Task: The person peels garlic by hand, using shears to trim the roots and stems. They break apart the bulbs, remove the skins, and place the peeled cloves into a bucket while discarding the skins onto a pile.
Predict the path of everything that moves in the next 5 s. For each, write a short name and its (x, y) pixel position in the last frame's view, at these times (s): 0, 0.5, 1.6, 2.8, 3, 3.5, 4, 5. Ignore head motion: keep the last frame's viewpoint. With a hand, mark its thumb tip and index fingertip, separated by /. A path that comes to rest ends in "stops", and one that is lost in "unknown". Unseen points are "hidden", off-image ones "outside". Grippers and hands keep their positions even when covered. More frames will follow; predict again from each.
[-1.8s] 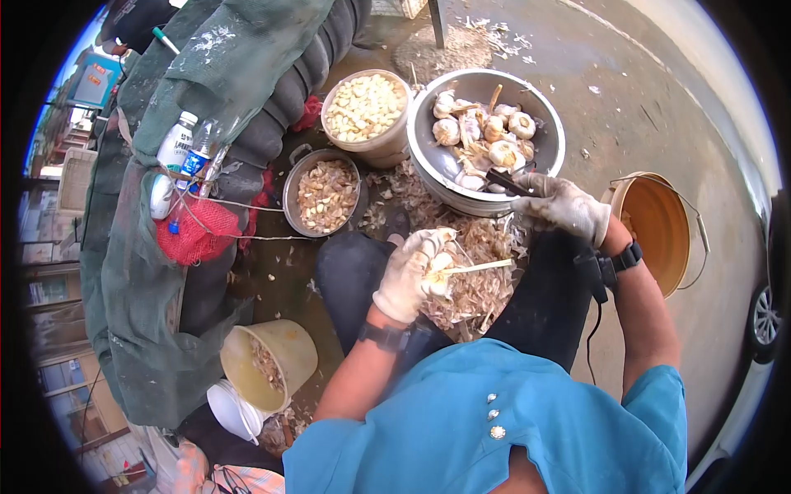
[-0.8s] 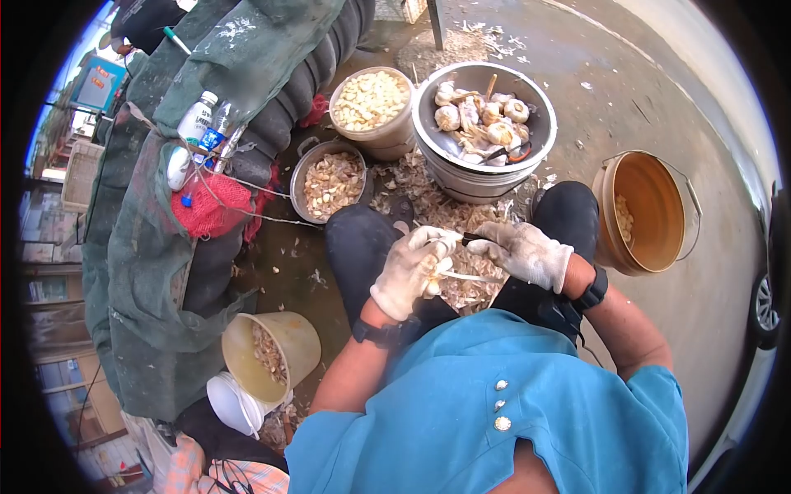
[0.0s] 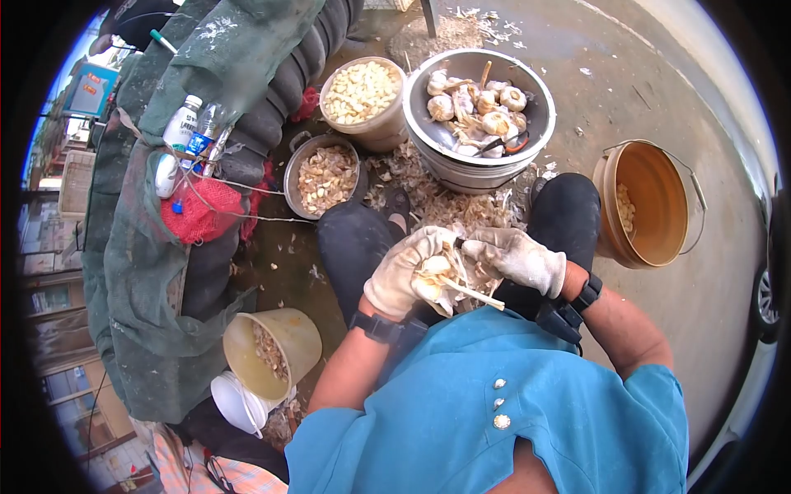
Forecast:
garlic bulb with long stem: (434, 277) (438, 270) (452, 273) (436, 285) (439, 281) (440, 283) (440, 281) (451, 283)
small dark shears: (462, 243) (458, 240) (466, 226) (469, 220) (469, 220) (474, 226) (465, 236) (471, 236)
left hand: (433, 242)/(448, 236) (437, 241)/(452, 229) (460, 255)/(470, 250) (434, 256)/(443, 251) (435, 255)/(444, 248) (432, 253)/(445, 245) (433, 251)/(445, 246) (458, 269)/(470, 264)
right hand: (472, 248)/(461, 243) (466, 245)/(458, 244) (458, 234)/(458, 240) (453, 231)/(459, 243) (452, 234)/(458, 240) (456, 236)/(449, 242) (466, 227)/(453, 242) (452, 243)/(456, 252)

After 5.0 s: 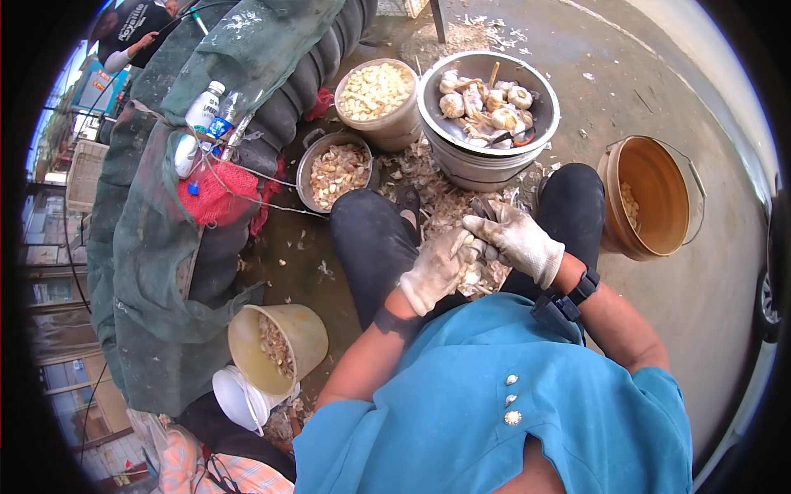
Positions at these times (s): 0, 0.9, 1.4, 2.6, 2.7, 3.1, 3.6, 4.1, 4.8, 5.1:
garlic bulb with long stem: (467, 257) (444, 264) (459, 255) (446, 239) (443, 234) (432, 222) (437, 239) (436, 239) (442, 261) (448, 259)
small dark shears: (486, 211) (492, 208) (677, 180) (482, 138) (437, 112) (450, 186) (457, 207) (476, 236) (480, 214) (482, 205)
left hand: (474, 240)/(484, 240) (440, 231)/(450, 237) (458, 225)/(465, 230) (438, 215)/(451, 210) (443, 224)/(446, 208) (432, 211)/(430, 202) (418, 199)/(439, 205) (417, 206)/(439, 201) (442, 224)/(457, 208) (447, 224)/(469, 204)
right hand: (468, 217)/(471, 227) (480, 212)/(478, 224) (658, 162)/(655, 175) (467, 145)/(467, 154) (427, 125)/(423, 137) (436, 198)/(457, 200) (442, 224)/(451, 213) (469, 211)/(452, 223) (493, 198)/(464, 203) (482, 204)/(455, 207)

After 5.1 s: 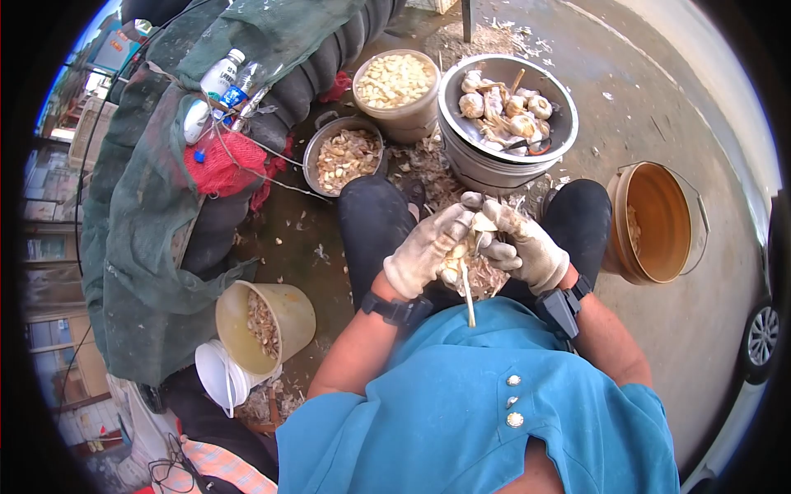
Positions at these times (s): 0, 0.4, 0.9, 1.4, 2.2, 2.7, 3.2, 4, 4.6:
small dark shears: (495, 209) (499, 196) (497, 193) (497, 201) (484, 229) (484, 235) (489, 231) (490, 230) (482, 237)
garlic clove: (483, 222) (478, 216) (465, 210) (469, 216) (465, 225) (468, 229) (473, 226) (470, 228) (468, 230)
left hand: (461, 223)/(483, 205) (469, 222)/(478, 192) (471, 223)/(471, 197) (468, 223)/(473, 200) (465, 233)/(471, 213) (465, 234)/(474, 227) (457, 228)/(475, 222) (469, 240)/(474, 218) (459, 238)/(472, 231)
right hand: (497, 208)/(468, 207) (486, 202)/(482, 208) (485, 202)/(479, 206) (488, 220)/(483, 217) (491, 242)/(486, 233) (490, 245)/(478, 237) (494, 247)/(488, 242) (499, 245)/(492, 232) (488, 247)/(476, 235)

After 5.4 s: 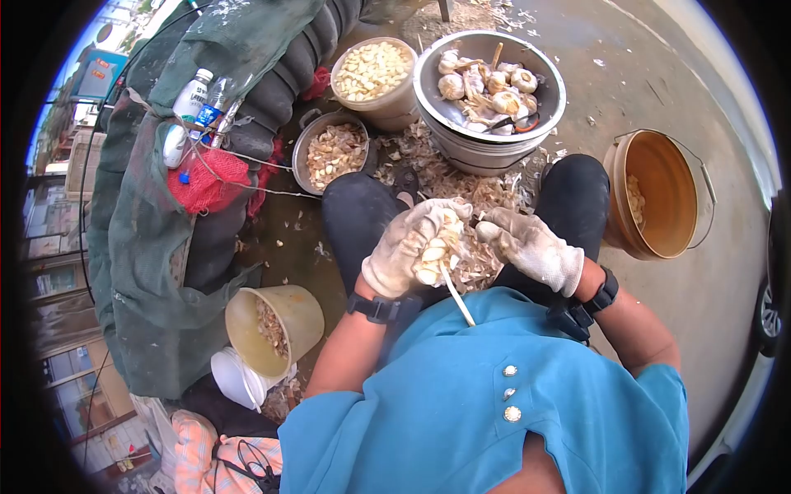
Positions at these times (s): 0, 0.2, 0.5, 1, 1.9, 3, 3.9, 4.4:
garlic bulb with long stem: (434, 259) (437, 262) (431, 267) (431, 277) (429, 293) (429, 287) (434, 272) (434, 265)
small dark shears: (478, 222) (474, 228) (469, 233) (464, 235) (459, 252) (483, 226) (468, 216) (465, 218)
garlic clove: (451, 219) (456, 224) (451, 229) (445, 240) (440, 247) (444, 242) (451, 244) (448, 235)
left hand: (431, 218)/(457, 208) (438, 238)/(462, 216) (427, 236)/(459, 221) (433, 254)/(462, 224) (437, 259)/(449, 234) (439, 257)/(448, 235) (424, 232)/(447, 232) (437, 225)/(449, 224)
right hand: (491, 234)/(481, 225) (485, 244)/(477, 232) (485, 246)/(474, 234) (465, 243)/(459, 235) (470, 267)/(471, 255) (467, 242)/(482, 225) (460, 224)/(453, 240) (451, 227)/(466, 212)

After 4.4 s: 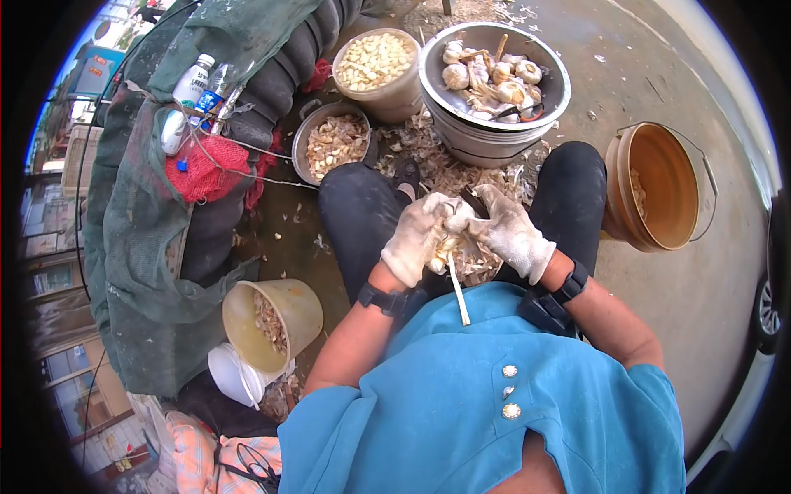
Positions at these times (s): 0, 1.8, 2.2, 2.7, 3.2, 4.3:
garlic bulb with long stem: (444, 251) (451, 222) (445, 221) (434, 235) (456, 242) (445, 239)
small dark shears: (475, 203) (480, 202) (487, 199) (509, 213) (503, 220) (511, 216)
left hand: (447, 208)/(458, 208) (446, 195)/(458, 183) (428, 181)/(446, 178) (447, 202)/(452, 180) (471, 214)/(479, 204) (428, 195)/(455, 186)
right hand: (461, 212)/(475, 198) (468, 217)/(470, 221) (491, 212)/(470, 217) (503, 197)/(484, 204) (492, 198)/(471, 211) (506, 195)/(498, 198)

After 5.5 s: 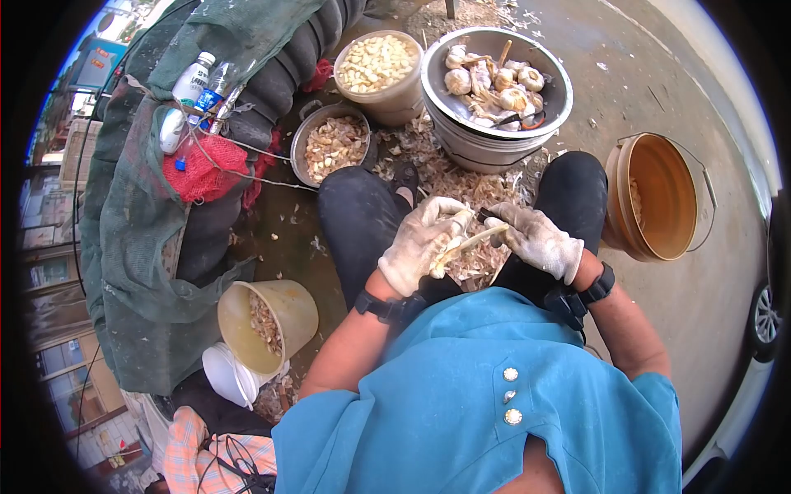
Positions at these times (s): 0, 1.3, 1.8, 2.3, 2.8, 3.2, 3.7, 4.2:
garlic bulb with long stem: (445, 258) (439, 284) (443, 270) (441, 259) (454, 265) (450, 268) (453, 265) (464, 265)
small dark shears: (486, 216) (474, 282) (480, 253) (491, 243) (486, 237) (482, 241) (481, 256) (491, 206)
garlic clove: (462, 219) (463, 271) (462, 243) (466, 232) (469, 240) (467, 241) (469, 243) (480, 232)
left hand: (459, 222)/(467, 211) (460, 269)/(462, 271) (455, 245)/(468, 233) (453, 225)/(469, 217) (465, 249)/(480, 225) (465, 252)/(479, 230) (458, 236)/(470, 237) (469, 242)/(478, 240)
right hand: (499, 229)/(489, 214) (487, 278)/(476, 283) (486, 249)/(476, 260) (494, 246)/(489, 245) (488, 247)/(486, 235) (487, 248)/(483, 243) (490, 267)/(482, 257) (487, 214)/(481, 222)

